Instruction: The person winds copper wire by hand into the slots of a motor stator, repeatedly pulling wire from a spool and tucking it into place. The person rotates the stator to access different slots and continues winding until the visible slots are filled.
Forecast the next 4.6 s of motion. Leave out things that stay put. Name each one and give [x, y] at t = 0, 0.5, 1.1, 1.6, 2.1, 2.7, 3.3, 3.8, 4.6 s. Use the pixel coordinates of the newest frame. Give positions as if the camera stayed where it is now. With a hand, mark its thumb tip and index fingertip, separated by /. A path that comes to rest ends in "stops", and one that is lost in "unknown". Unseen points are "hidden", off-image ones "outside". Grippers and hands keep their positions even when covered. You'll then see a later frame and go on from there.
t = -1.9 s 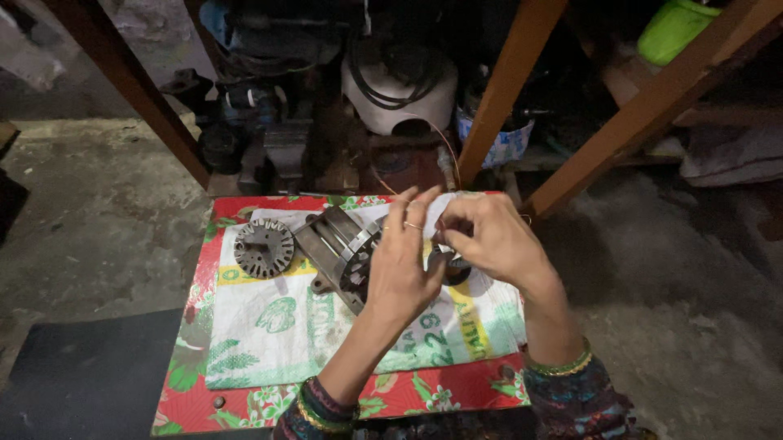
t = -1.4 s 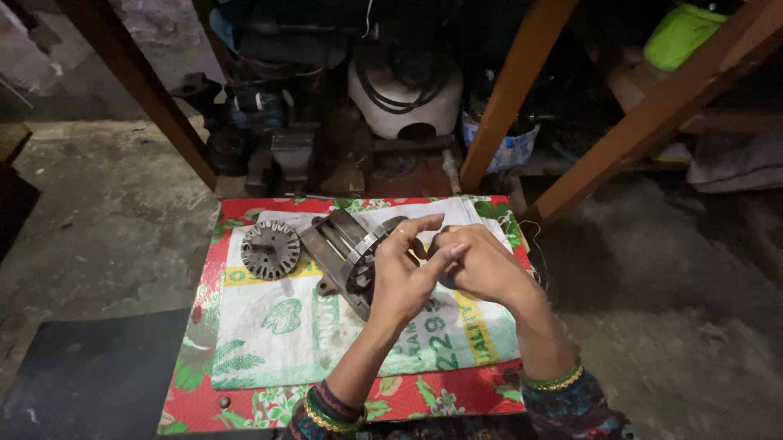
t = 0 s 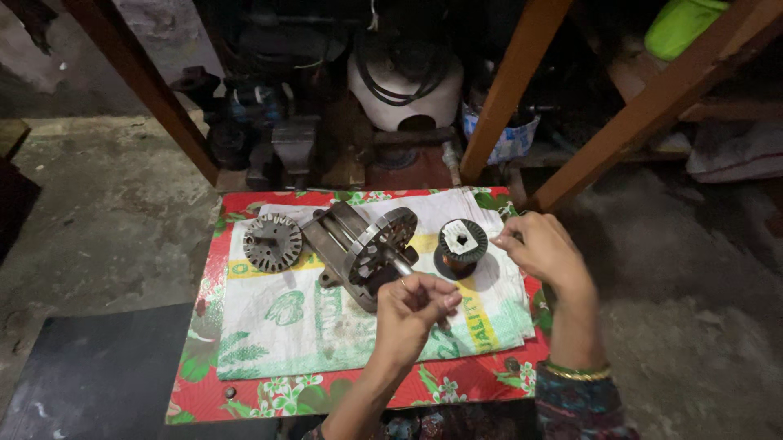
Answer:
thin copper wire: [471, 275] [468, 310] [440, 310] [436, 328] [397, 301] [383, 282] [378, 282] [378, 289] [387, 285]
left hand: [454, 296]/[453, 291] [443, 334]/[451, 342] [496, 387]/[508, 394] [475, 396]/[474, 390] [412, 359]/[427, 367] [438, 359]/[442, 363] [396, 329]/[410, 335] [385, 338]/[400, 340] [384, 315]/[401, 320]
right hand: [495, 240]/[506, 242] [513, 276]/[525, 272] [405, 240]/[413, 220] [539, 216]/[532, 208] [438, 228]/[444, 198] [418, 193]/[417, 204] [447, 148]/[436, 158] [506, 179]/[503, 196] [422, 235]/[417, 219]

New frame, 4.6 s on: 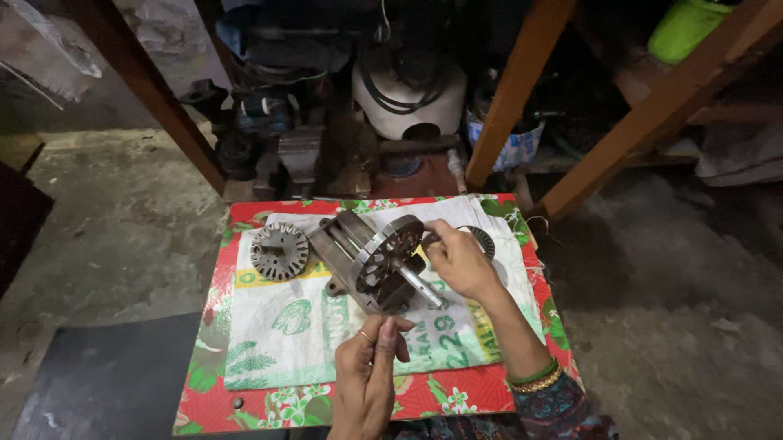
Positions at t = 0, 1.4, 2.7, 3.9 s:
thin copper wire: [394, 293] [403, 275] [431, 316] [402, 273]
left hand: [391, 324]/[408, 329] [417, 321]/[430, 330] [472, 416]/[481, 404] [420, 296]/[429, 285]
right hand: [428, 242]/[423, 227] [411, 170]/[407, 174] [422, 266]/[418, 257] [419, 283]/[406, 260]

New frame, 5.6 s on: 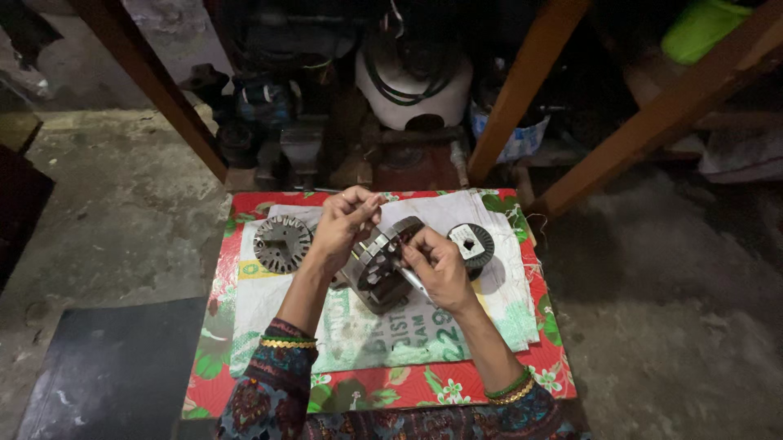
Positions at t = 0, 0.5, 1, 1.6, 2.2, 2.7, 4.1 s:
thin copper wire: [390, 226] [409, 240] [404, 252] [432, 242] [450, 221] [428, 207] [401, 240]
left hand: [373, 198]/[378, 204] [376, 235]/[380, 235] [375, 233]/[379, 226] [408, 233]/[408, 205] [431, 218]/[436, 212] [437, 196]/[435, 194] [386, 239]/[385, 237]
right hand: [406, 249]/[410, 256] [458, 243]/[439, 256] [461, 242]/[453, 265] [468, 231]/[463, 248] [470, 222]/[465, 226] [416, 216]/[420, 218] [411, 243]/[419, 246]

